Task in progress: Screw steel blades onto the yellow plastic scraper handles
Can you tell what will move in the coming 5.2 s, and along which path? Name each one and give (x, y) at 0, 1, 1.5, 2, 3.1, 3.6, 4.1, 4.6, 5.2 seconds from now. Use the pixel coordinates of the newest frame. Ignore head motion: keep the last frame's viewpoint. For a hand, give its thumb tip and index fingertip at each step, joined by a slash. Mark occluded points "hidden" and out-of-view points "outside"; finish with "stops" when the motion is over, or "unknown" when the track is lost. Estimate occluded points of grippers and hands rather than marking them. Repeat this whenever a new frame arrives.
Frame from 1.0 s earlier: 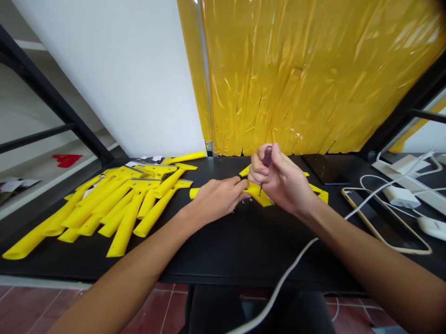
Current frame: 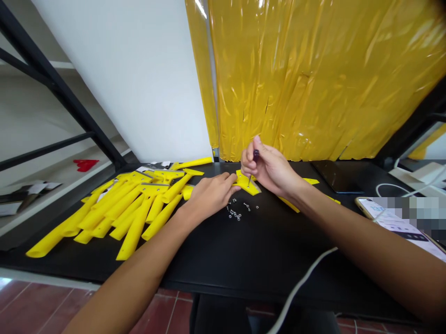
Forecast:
small screwdriver with dark purple handle: (254, 161) (250, 166) (251, 161) (260, 158) (252, 151) (252, 152) (251, 154) (260, 161) (267, 156)
yellow plastic scraper handle: (236, 183) (235, 189) (232, 184) (234, 183) (233, 184) (233, 183) (233, 184) (241, 192) (245, 191)
yellow plastic clamp plate: (248, 184) (250, 191) (249, 181) (252, 179) (251, 183) (251, 182) (251, 183) (259, 194) (262, 195)
steel scraper blade: hidden (257, 192) (257, 182) (259, 179) (258, 183) (258, 182) (259, 184) (269, 195) (271, 194)
left hand: (240, 188)/(236, 182) (242, 194)/(238, 187) (240, 185)/(236, 176) (241, 186)/(238, 176) (242, 189)/(241, 181) (242, 188)/(240, 181) (242, 189)/(240, 182) (248, 199)/(248, 188) (248, 199)/(249, 187)
right hand: (257, 132)/(251, 156) (254, 141)/(247, 162) (249, 142)/(242, 157) (257, 142)/(261, 138) (254, 135)/(250, 144) (254, 137)/(250, 145) (252, 140)/(247, 147) (259, 141)/(254, 156) (271, 136)/(259, 147)

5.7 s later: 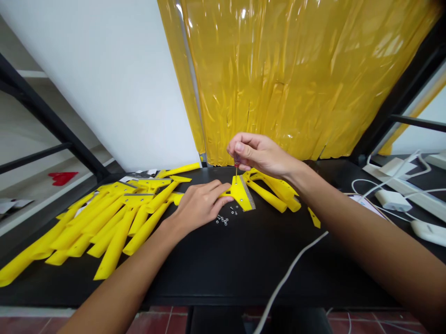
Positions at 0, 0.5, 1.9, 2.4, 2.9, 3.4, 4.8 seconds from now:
small screwdriver with dark purple handle: (237, 162) (234, 164) (236, 166) (235, 166) (245, 171) (252, 175) hidden
yellow plastic scraper handle: (225, 194) (228, 200) (223, 198) (224, 196) (218, 192) (201, 198) (195, 208)
yellow plastic clamp plate: (240, 194) (245, 197) (242, 197) (233, 207) stops
steel scraper blade: (248, 193) (252, 197) (249, 197) (248, 217) (248, 217) (248, 217) (248, 213)
left hand: (230, 199)/(231, 189) (236, 204)/(235, 195) (233, 202)/(235, 187) (233, 202)/(234, 186) (226, 196)/(229, 182) (219, 181)/(220, 191) (213, 186)/(213, 201)
right hand: (235, 145)/(234, 154) (229, 148)/(227, 157) (228, 148)/(229, 151) (230, 147)/(228, 154) (236, 145)/(239, 150) (236, 178)/(234, 176) (253, 231)/(238, 190)

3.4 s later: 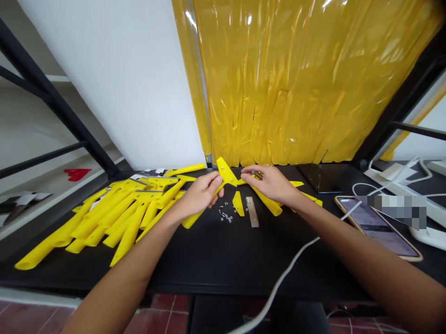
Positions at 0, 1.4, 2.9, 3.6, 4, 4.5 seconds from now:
yellow plastic scraper handle: (210, 193) (203, 203) (247, 185) (256, 198) stops
yellow plastic clamp plate: (238, 203) (238, 203) (238, 203) (235, 202) (252, 178) hidden
steel scraper blade: (252, 212) (251, 210) hidden (277, 169) (280, 174) (284, 183)
left hand: (225, 180)/(225, 189) (219, 185)/(218, 199) (241, 174)/(238, 172) (242, 197)/(238, 196) (257, 177)/(253, 180) (187, 189)/(180, 186)
right hand: (241, 177)/(239, 176) (256, 227)/(242, 189) (246, 186)/(252, 189) (271, 169)/(278, 170) (254, 188)/(261, 193) unknown

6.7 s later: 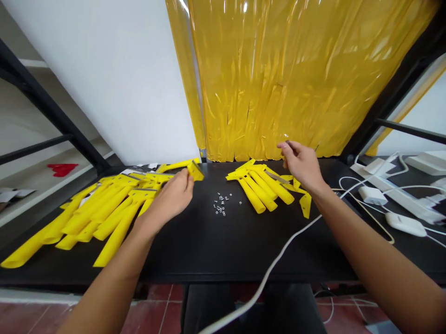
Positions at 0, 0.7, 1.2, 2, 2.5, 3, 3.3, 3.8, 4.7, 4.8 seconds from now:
small screwdriver with dark purple handle: hidden (258, 170) (255, 176) (255, 182) (247, 179) (247, 183) (250, 180) (246, 180) (251, 178) (251, 183)
yellow plastic scraper handle: (178, 186) (206, 197) (204, 199) (206, 206) (206, 209) stops
yellow plastic clamp plate: (196, 171) (229, 176) (227, 177) (235, 188) (233, 187) (232, 187) (232, 187) (232, 186) (234, 190) (234, 190)
steel scraper blade: hidden (231, 171) (229, 172) (238, 184) (234, 183) (234, 182) (234, 182) (234, 181) (236, 186) (237, 185)
left hand: (195, 179)/(194, 183) (231, 184)/(226, 188) (230, 185)/(225, 189) (233, 193)/(233, 196) (236, 194)/(231, 199) (235, 193)/(230, 197) (235, 194)/(230, 199) (235, 193)/(228, 197) (236, 196)/(233, 200) (236, 196)/(232, 200)
right hand: (281, 146)/(276, 151) (259, 170)/(252, 172) (253, 178)/(246, 178) (249, 189)/(249, 186) (253, 181)/(244, 175) (258, 175)/(250, 172) (255, 175)/(249, 174) (252, 178)/(248, 173) (255, 175)/(247, 171) (252, 180)/(248, 176)

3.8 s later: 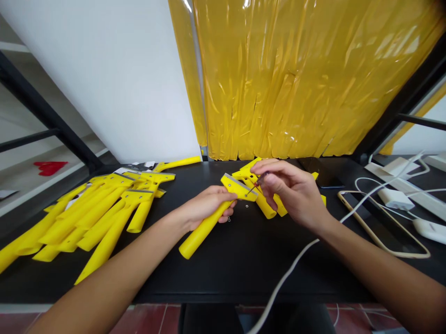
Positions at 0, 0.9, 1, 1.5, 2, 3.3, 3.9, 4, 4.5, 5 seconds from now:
small screwdriver with dark purple handle: (259, 183) (265, 180) (265, 186) (262, 180) (262, 180) (261, 193) (265, 178) (262, 181) (264, 186) (268, 179)
yellow plastic scraper handle: (211, 219) (212, 221) (211, 220) (210, 218) (212, 220) (218, 238) (219, 209) (220, 210) (225, 214) (224, 214)
yellow plastic clamp plate: (238, 188) (241, 193) (241, 192) (238, 189) (241, 193) (252, 229) (252, 203) (253, 207) (257, 215) (257, 213)
steel scraper blade: (240, 183) (244, 188) (244, 187) (241, 185) (244, 187) (259, 225) (258, 201) (259, 205) (265, 215) (265, 213)
left hand: (242, 196)/(234, 201) (244, 200)/(239, 205) (243, 200)/(239, 205) (241, 197)/(236, 202) (246, 202)/(238, 207) (241, 242)/(247, 238) (244, 215)/(234, 206) (246, 217)/(237, 206) (251, 223)/(241, 210) (251, 223)/(242, 207)
right hand: (267, 180)/(261, 174) (271, 176)/(260, 171) (268, 182)/(261, 178) (274, 172)/(263, 173) (272, 178)/(261, 177) (273, 183)/(258, 193) (273, 179)/(257, 178) (266, 182)/(252, 175) (273, 177)/(256, 185) (277, 167)/(265, 170)

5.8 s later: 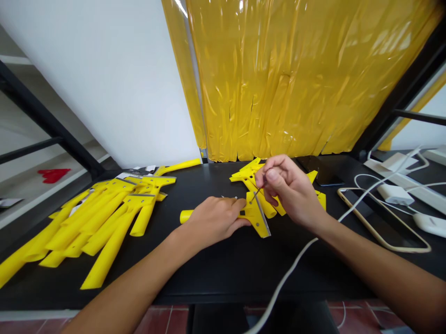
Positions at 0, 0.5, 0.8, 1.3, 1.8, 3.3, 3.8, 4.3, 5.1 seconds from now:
yellow plastic scraper handle: (224, 215) (223, 215) (221, 214) (221, 213) (218, 205) (208, 218) (209, 221) (205, 215) (201, 213)
yellow plastic clamp plate: (256, 215) (255, 215) (253, 212) (253, 210) (248, 201) (240, 201) (249, 191) (300, 171) (303, 178)
steel scraper blade: (263, 214) (261, 214) (259, 212) (260, 209) (255, 199) hidden hidden hidden hidden
left hand: (250, 223)/(244, 206) (248, 222)/(242, 206) (247, 221)/(241, 205) (248, 218)/(241, 203) (242, 211)/(236, 191) (238, 194)/(232, 214) (240, 200)/(234, 216) (231, 192)/(222, 213) (223, 188)/(223, 212)
right hand: (271, 171)/(261, 172) (270, 168)/(257, 165) (266, 175)/(258, 180) (267, 169)/(264, 164) (266, 168)/(266, 173) (247, 223)/(228, 183) (256, 216)/(242, 168) (301, 183)/(293, 158) (297, 181)/(291, 168)

